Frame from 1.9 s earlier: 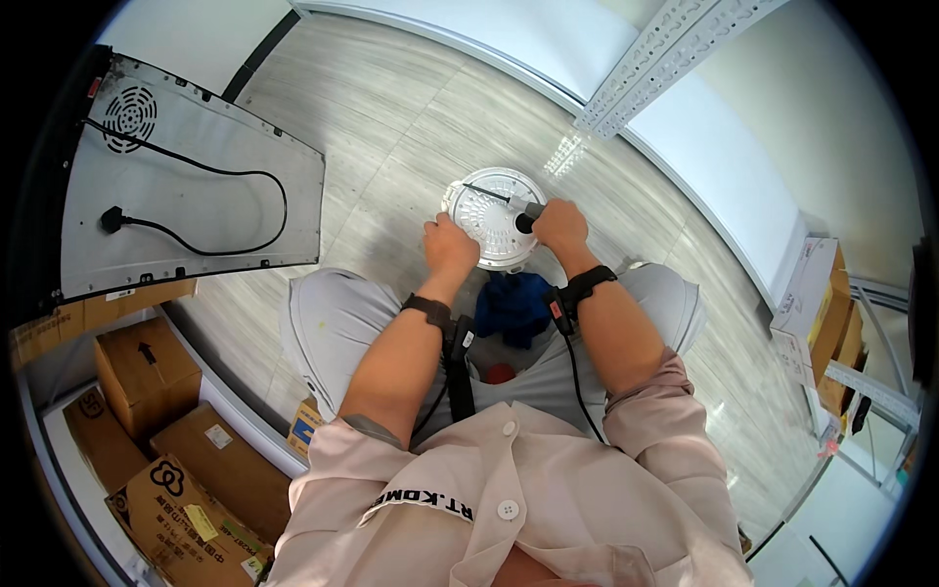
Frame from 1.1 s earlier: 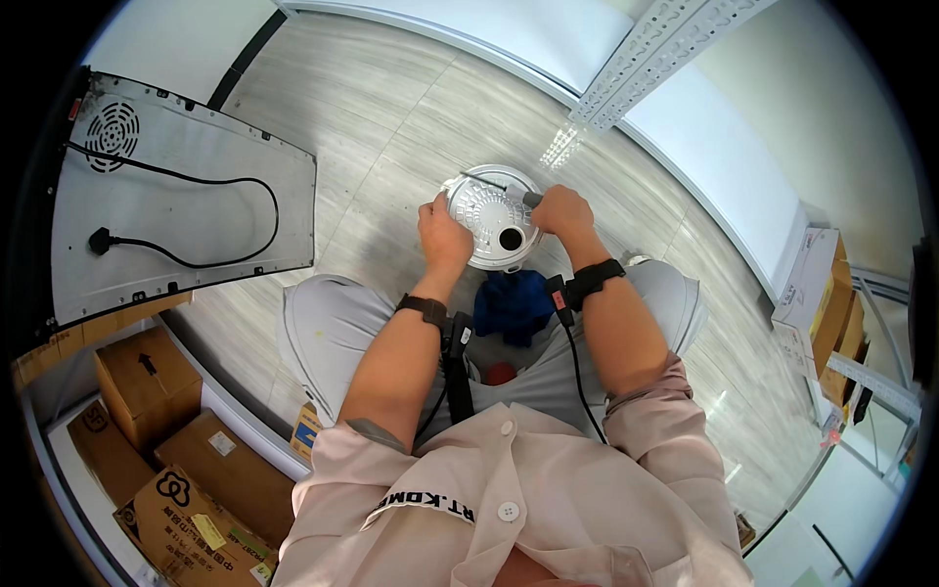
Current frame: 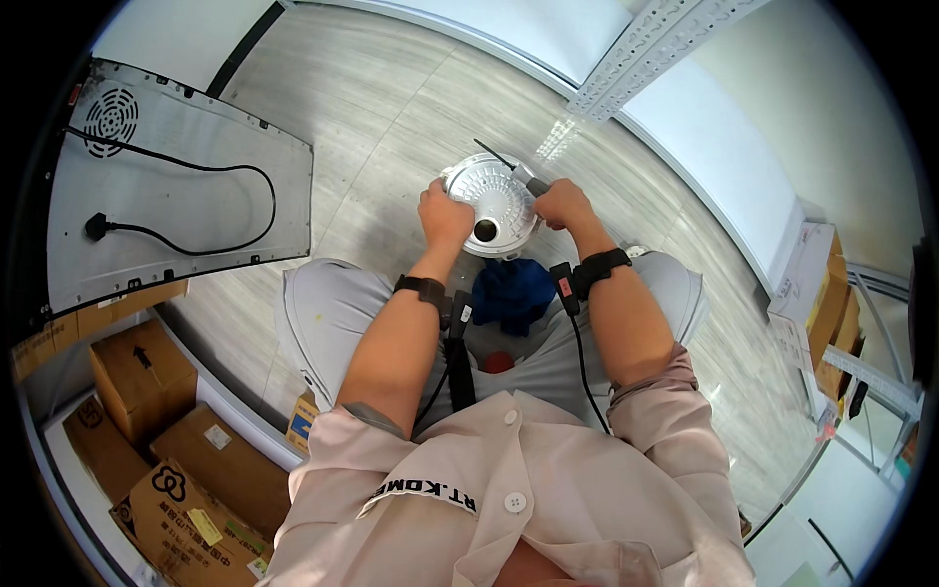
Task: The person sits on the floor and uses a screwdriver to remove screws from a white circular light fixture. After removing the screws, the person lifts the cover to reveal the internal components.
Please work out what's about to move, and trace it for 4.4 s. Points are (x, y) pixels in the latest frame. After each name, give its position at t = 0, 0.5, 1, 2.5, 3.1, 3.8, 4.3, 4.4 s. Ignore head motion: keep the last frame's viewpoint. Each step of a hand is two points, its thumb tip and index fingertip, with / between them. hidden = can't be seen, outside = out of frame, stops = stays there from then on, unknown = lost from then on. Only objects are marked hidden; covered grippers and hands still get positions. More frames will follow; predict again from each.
gray-handled screwdriver: (530, 181) (534, 173) (530, 172) (525, 177) (577, 205) (579, 194) stops
left hand: (457, 203)/(439, 181) (467, 212)/(451, 179) (470, 227)/(447, 195) (471, 221)/(445, 187) (525, 230)/(521, 217) (517, 224)/(513, 218) (508, 171)/(504, 173) (504, 167)/(500, 167)
right hand: (542, 206)/(546, 211) (549, 195)/(548, 185) (546, 191)/(544, 179) (549, 193)/(548, 187) (581, 231)/(599, 216) (584, 220)/(599, 209) (587, 216)/(598, 204) (585, 213)/(595, 200)

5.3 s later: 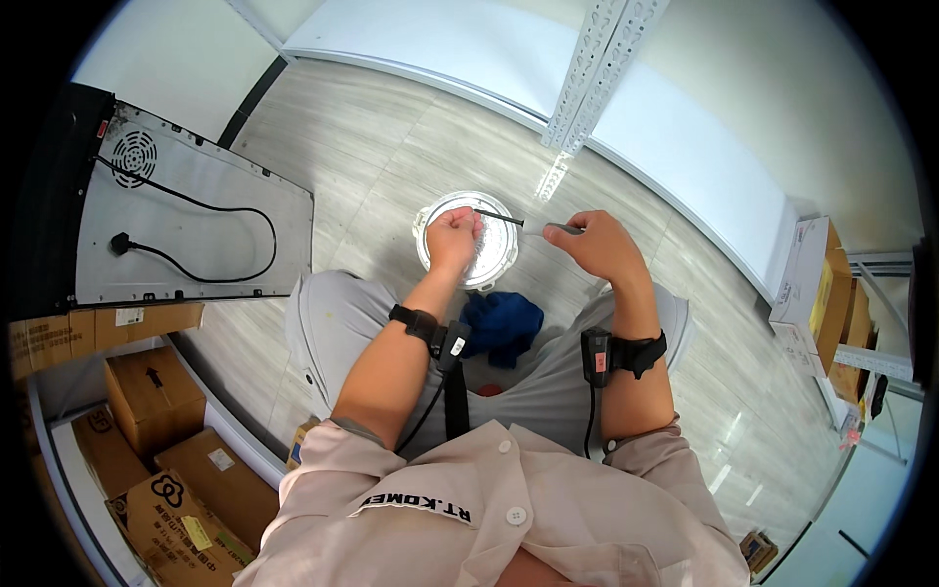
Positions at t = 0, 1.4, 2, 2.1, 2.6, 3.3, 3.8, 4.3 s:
gray-handled screwdriver: (541, 227) (530, 226) (528, 236) (527, 237) (521, 244) (518, 246) (512, 252) (506, 258)
left hand: (470, 213)/(472, 210) (484, 231)/(479, 224) (505, 264)/(500, 257) (505, 266)/(501, 260) (500, 269)/(496, 264) (503, 267)/(497, 262) (505, 262)/(498, 263) (492, 271)/(497, 263)
right hand: (545, 231)/(575, 230) (538, 235)/(546, 217) (535, 241)/(535, 218) (532, 242)/(532, 219) (520, 251)/(519, 229) (518, 250)/(520, 230) (508, 252)/(522, 235) (512, 247)/(530, 236)

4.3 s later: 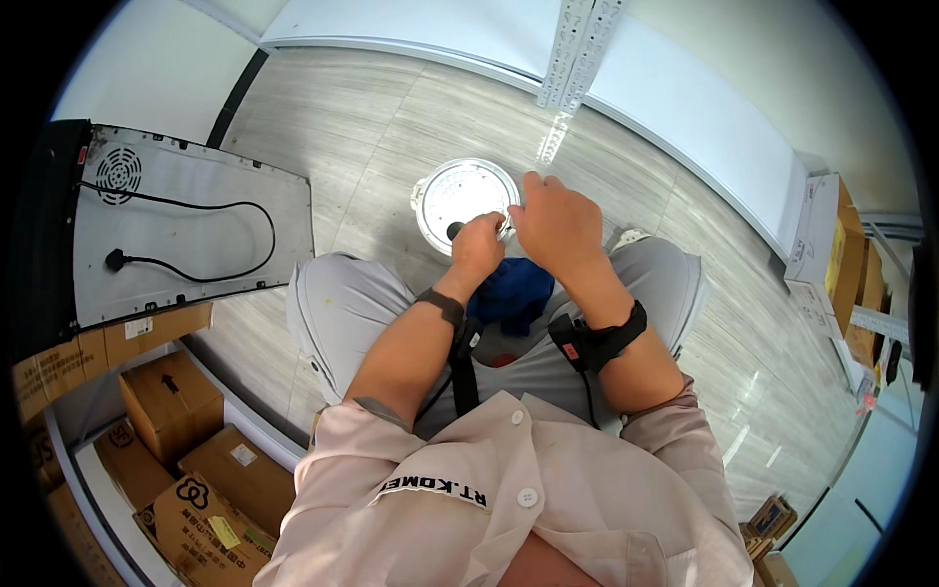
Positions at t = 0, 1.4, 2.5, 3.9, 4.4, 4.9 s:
gray-handled screwdriver: (509, 223) (521, 235) (526, 240) (524, 238) (523, 238) (507, 226)
left hand: (498, 237)/(502, 229) (521, 235)/(538, 237) (526, 235)/(541, 249) (519, 227)/(545, 245) (523, 231)/(541, 245) (512, 232)/(502, 218)
right hand: (514, 211)/(532, 198) (521, 247)/(523, 227) (520, 257)/(524, 235) (524, 244)/(528, 228) (524, 251)/(517, 231) (501, 234)/(518, 224)

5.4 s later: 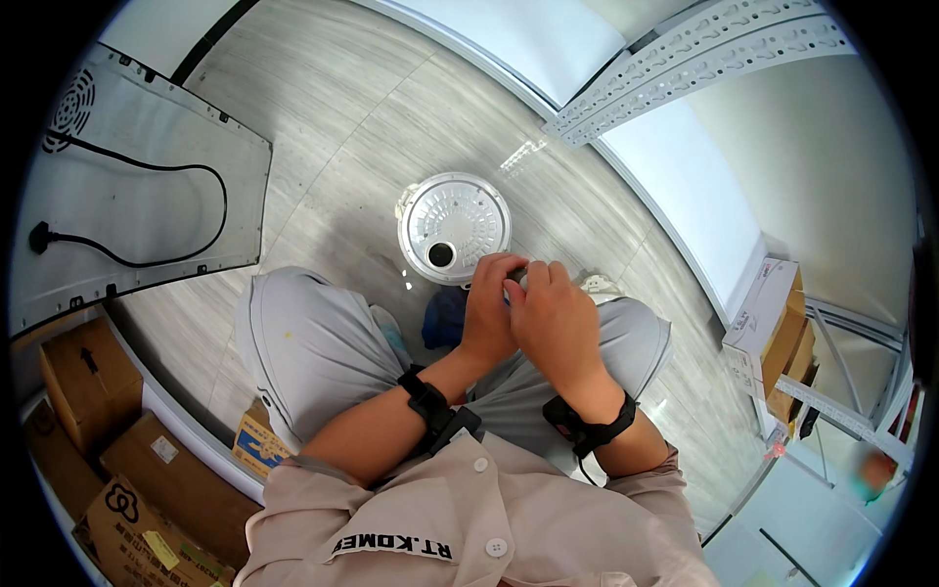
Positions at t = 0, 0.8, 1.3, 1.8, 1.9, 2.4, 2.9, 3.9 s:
gray-handled screwdriver: (518, 277) (510, 276) (524, 265) (522, 260) (524, 258) (520, 257) (510, 251) (490, 250)
left hand: (526, 283)/(523, 262) (504, 285)/(486, 248) (447, 277)/(428, 258) (476, 263)/(472, 254) (473, 261)/(469, 255) (471, 259)/(464, 257) (451, 263)/(448, 260) (439, 272)/(439, 269)
right hand: (515, 287)/(532, 280) (507, 292)/(523, 276) (528, 275)/(537, 251) (530, 269)/(537, 244) (531, 269)/(540, 244) (527, 265)/(537, 242) (519, 257)/(526, 234) (497, 253)/(503, 232)

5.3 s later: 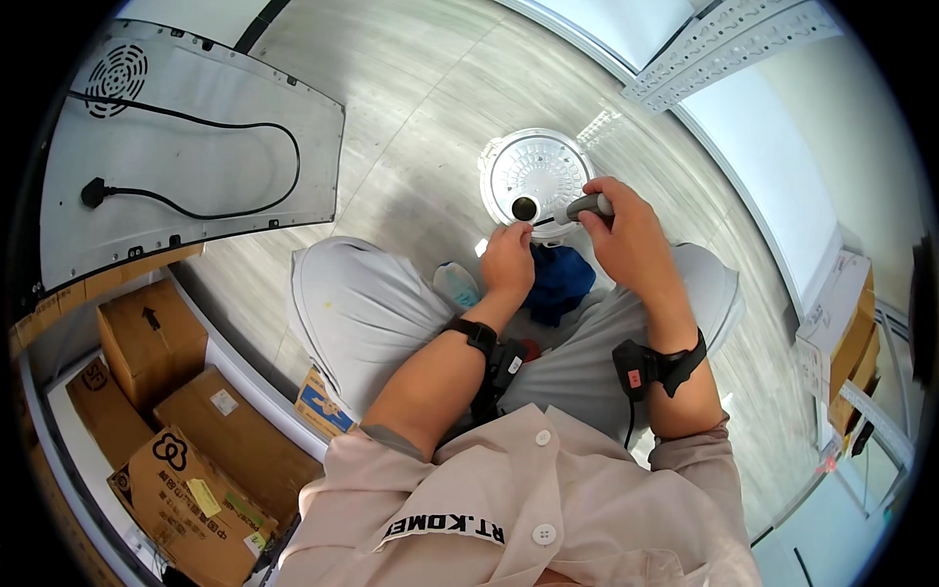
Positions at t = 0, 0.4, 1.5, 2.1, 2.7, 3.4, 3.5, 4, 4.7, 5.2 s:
gray-handled screwdriver: (572, 211) (574, 208) (581, 207) (584, 210) (578, 223) (573, 226) (573, 225) (570, 227) (560, 233) (548, 240)
right hand: (587, 215)/(589, 191) (584, 214)/(588, 193) (588, 213)/(595, 192) (590, 218)/(595, 194) (590, 229)/(591, 206) (588, 234)/(586, 210) (585, 235)/(583, 211) (587, 238)/(580, 213) (563, 246)/(565, 220) (538, 250)/(563, 239)

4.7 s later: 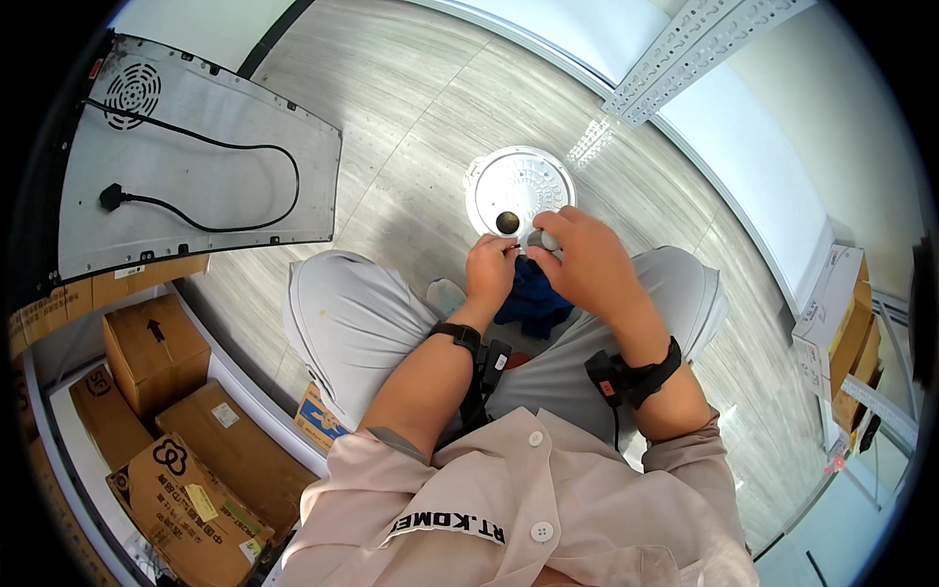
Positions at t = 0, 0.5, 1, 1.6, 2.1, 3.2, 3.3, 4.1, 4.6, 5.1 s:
gray-handled screwdriver: (536, 241) (525, 248) (530, 235) (538, 254) (526, 251) (526, 258) (525, 253) (529, 251) (536, 260) (528, 261)
left hand: (514, 250)/(514, 240) (519, 249)/(514, 245) (536, 252)/(529, 225) (552, 264)/(541, 240) (542, 262)/(531, 242) (555, 260)/(520, 205) (549, 253)/(513, 205) (553, 255)/(562, 265) (576, 275)/(558, 275) (593, 305)/(580, 281)
right hand: (539, 252)/(539, 228) (516, 258)/(539, 246) (539, 257)/(537, 229) (529, 267)/(540, 242) (525, 266)/(532, 243) (534, 266)/(532, 249) (535, 259)/(538, 245) (532, 259)/(541, 239) (530, 265)/(539, 245) (537, 286)/(531, 267)

